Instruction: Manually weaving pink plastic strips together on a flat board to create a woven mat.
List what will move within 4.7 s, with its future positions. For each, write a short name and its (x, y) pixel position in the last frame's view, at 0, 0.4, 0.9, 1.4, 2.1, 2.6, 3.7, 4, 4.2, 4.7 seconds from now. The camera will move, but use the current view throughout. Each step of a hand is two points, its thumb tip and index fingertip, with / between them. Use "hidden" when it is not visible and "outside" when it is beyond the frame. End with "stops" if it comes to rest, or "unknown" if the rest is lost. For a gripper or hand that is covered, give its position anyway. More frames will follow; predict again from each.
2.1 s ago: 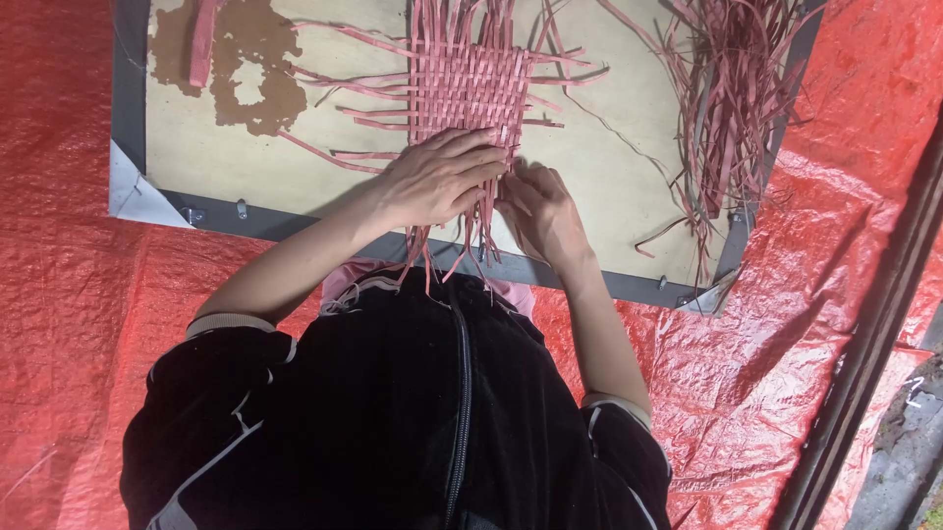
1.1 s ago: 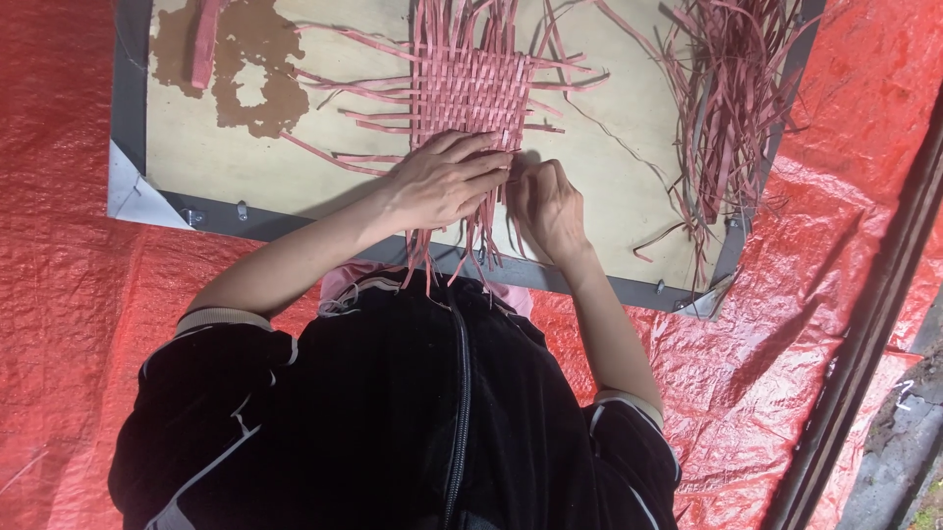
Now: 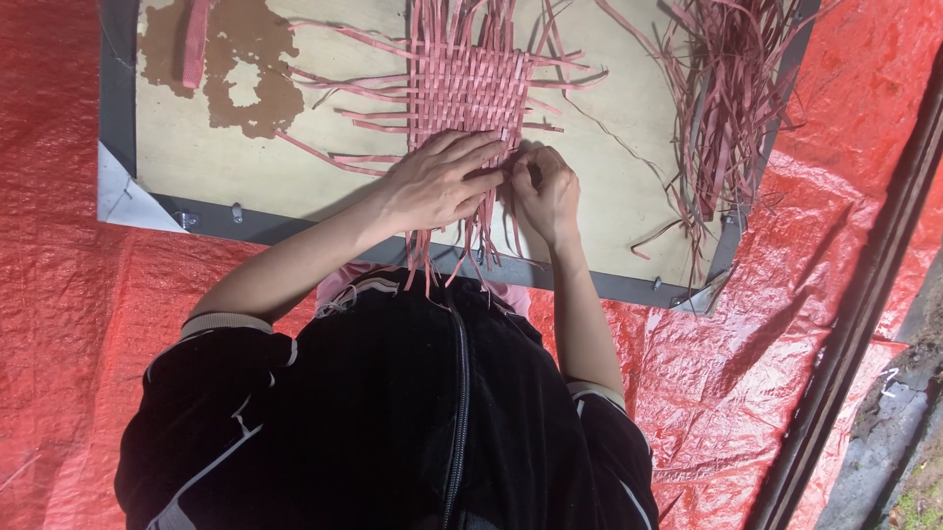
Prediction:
left hand: (483, 193)/(504, 176) (482, 195)/(499, 178) (486, 197)/(502, 178) (485, 195)/(505, 176) (487, 197)/(505, 164) (487, 197)/(496, 165) (505, 36)/(502, 61) (519, 37)/(496, 34) (517, 37)/(484, 43) (512, 40)/(487, 44)
right hand: (520, 166)/(521, 166) (510, 173)/(507, 171) (515, 176)/(518, 178) (502, 169)/(511, 159) (505, 191)/(505, 193) (503, 194)/(498, 201) (505, 196)/(507, 198) stops

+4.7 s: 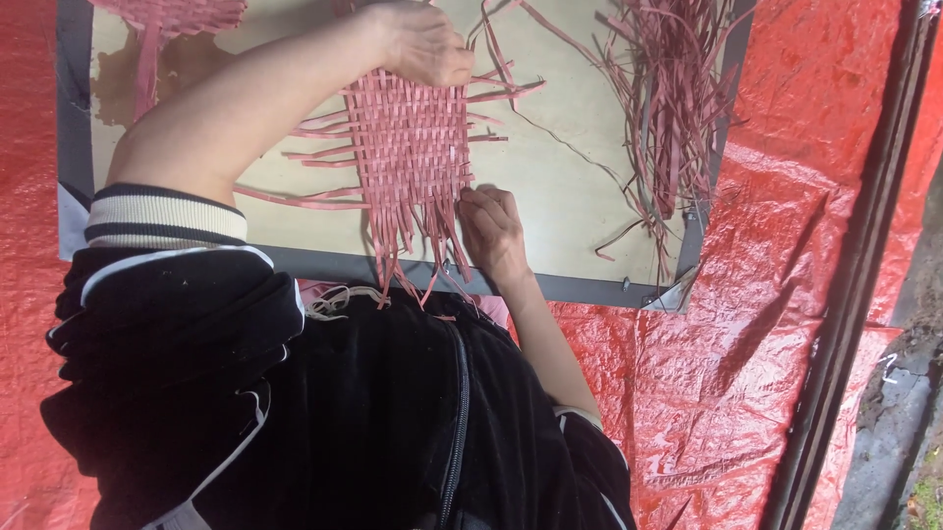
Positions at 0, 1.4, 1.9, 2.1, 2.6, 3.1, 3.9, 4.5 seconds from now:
left hand: (455, 59)/(432, 64) (462, 95)/(460, 79) (464, 81)/(462, 71) (451, 99)/(462, 78) (445, 66)/(464, 71) (463, 67)/(445, 73) (464, 74)/(463, 68) (451, 63)/(439, 59)
right hand: (458, 204)/(460, 207) (456, 203)/(459, 203) (457, 201)/(459, 203) (455, 200)/(454, 195) (455, 187)/(448, 146) (461, 178)/(452, 146) (452, 190)/(451, 164) (456, 185)/(453, 164)

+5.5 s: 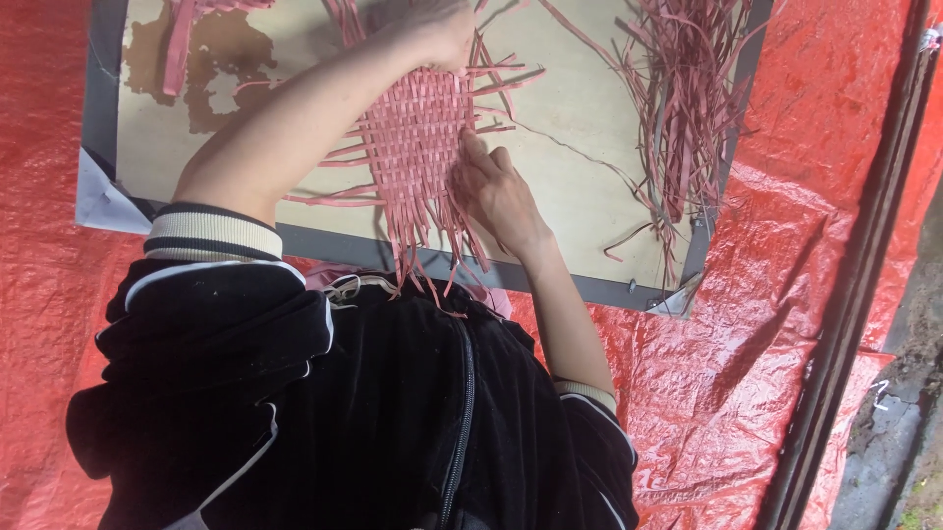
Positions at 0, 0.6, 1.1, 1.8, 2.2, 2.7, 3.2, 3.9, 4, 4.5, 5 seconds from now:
left hand: (459, 75)/(459, 61) (477, 135)/(477, 61) (476, 131)/(474, 86) (476, 140)/(470, 85) (474, 132)/(473, 84) (472, 133)/(470, 84) (474, 147)/(471, 84) (461, 166)/(467, 89) (455, 164)/(467, 90) stops
right hand: (458, 172)/(463, 167) (466, 193)/(466, 190) (465, 205)/(483, 220) (464, 216)/(468, 211) (470, 215)/(476, 223) (464, 220)/(468, 215) (474, 205)/(471, 203) (476, 181)/(475, 177) (474, 180)/(474, 164) (469, 180)/(465, 172) (480, 171)/(479, 173)

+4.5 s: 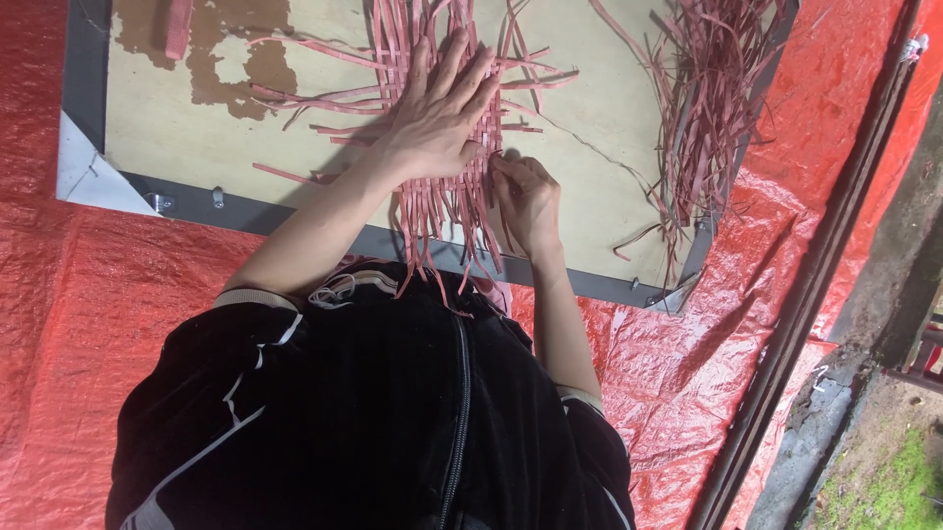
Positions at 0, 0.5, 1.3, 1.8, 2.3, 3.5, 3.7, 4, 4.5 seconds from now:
left hand: (476, 146)/(501, 73) (480, 144)/(499, 73) (481, 147)/(500, 72) (481, 154)/(510, 99) (480, 155)/(507, 98) (484, 149)/(507, 126) (480, 149)/(508, 130) (477, 149)/(509, 132) (476, 147)/(495, 138)
right hand: (497, 171)/(493, 162) (507, 161)/(507, 164) (495, 182)/(492, 164) (495, 173)/(495, 162) (494, 181)/(494, 161) (492, 176)/(482, 163) (489, 178)/(501, 156) (488, 174)/(503, 142) (492, 169)/(502, 152)

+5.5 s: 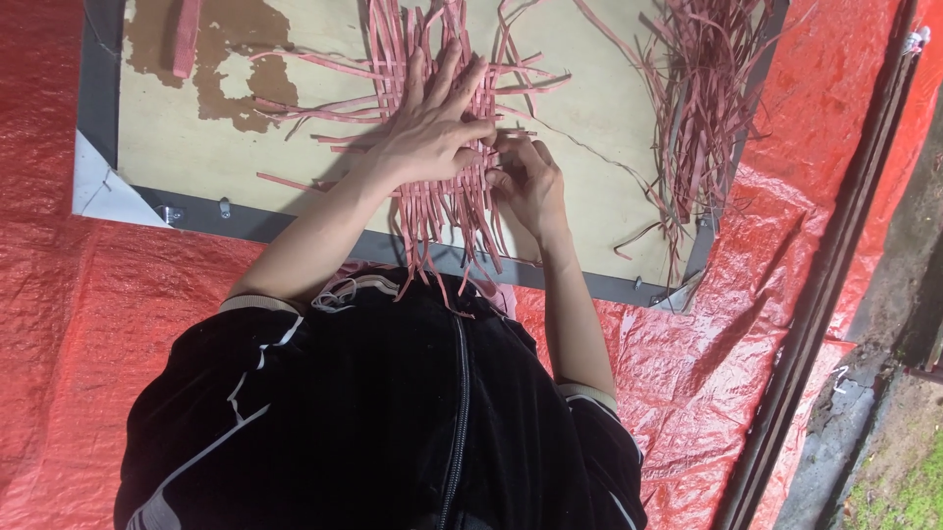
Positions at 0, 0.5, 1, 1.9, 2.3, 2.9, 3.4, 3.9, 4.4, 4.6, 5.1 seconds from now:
pink woven mat: (438, 119) (440, 122) (442, 122) (487, 138) (445, 154) (436, 156) (438, 161) (435, 161) stops
left hand: (472, 153)/(482, 141) (472, 146)/(493, 146) (469, 135)/(493, 148) (531, 61)/(543, 77) (479, 99)/(497, 102) (477, 114)/(487, 117) (480, 128)/(490, 129) (475, 132)/(487, 126) (457, 117)/(480, 126) (460, 123)/(485, 127) (468, 128)/(488, 131)
right hand: (486, 173)/(500, 149) (494, 174)/(495, 170) (500, 166)/(505, 179) (594, 125)/(596, 103) (526, 128)/(522, 121) (515, 133)/(505, 121) (509, 140)/(498, 131) (519, 154)/(504, 139) (510, 149)/(515, 155) (508, 149)/(495, 137) (497, 157)/(490, 138)

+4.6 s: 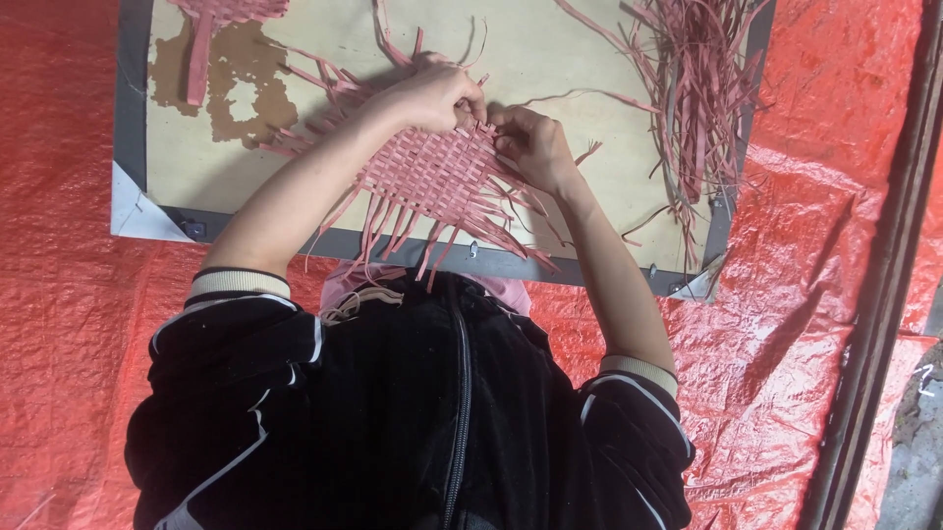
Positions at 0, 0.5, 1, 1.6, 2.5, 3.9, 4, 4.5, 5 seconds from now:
left hand: (456, 122)/(481, 124) (465, 126)/(485, 127) (470, 127)/(487, 128) (477, 201)/(469, 126) (463, 186)/(477, 133) (469, 188)/(474, 135) (471, 188)/(473, 134) (466, 182)/(474, 134) (433, 178)/(472, 131)
right hand: (505, 142)/(490, 130) (494, 150)/(485, 132) (501, 149)/(483, 133) (502, 134)/(505, 155) (496, 158)/(497, 148) (539, 166)/(535, 164) (544, 170)/(541, 172) (501, 153)/(500, 154) (498, 164)/(498, 154)

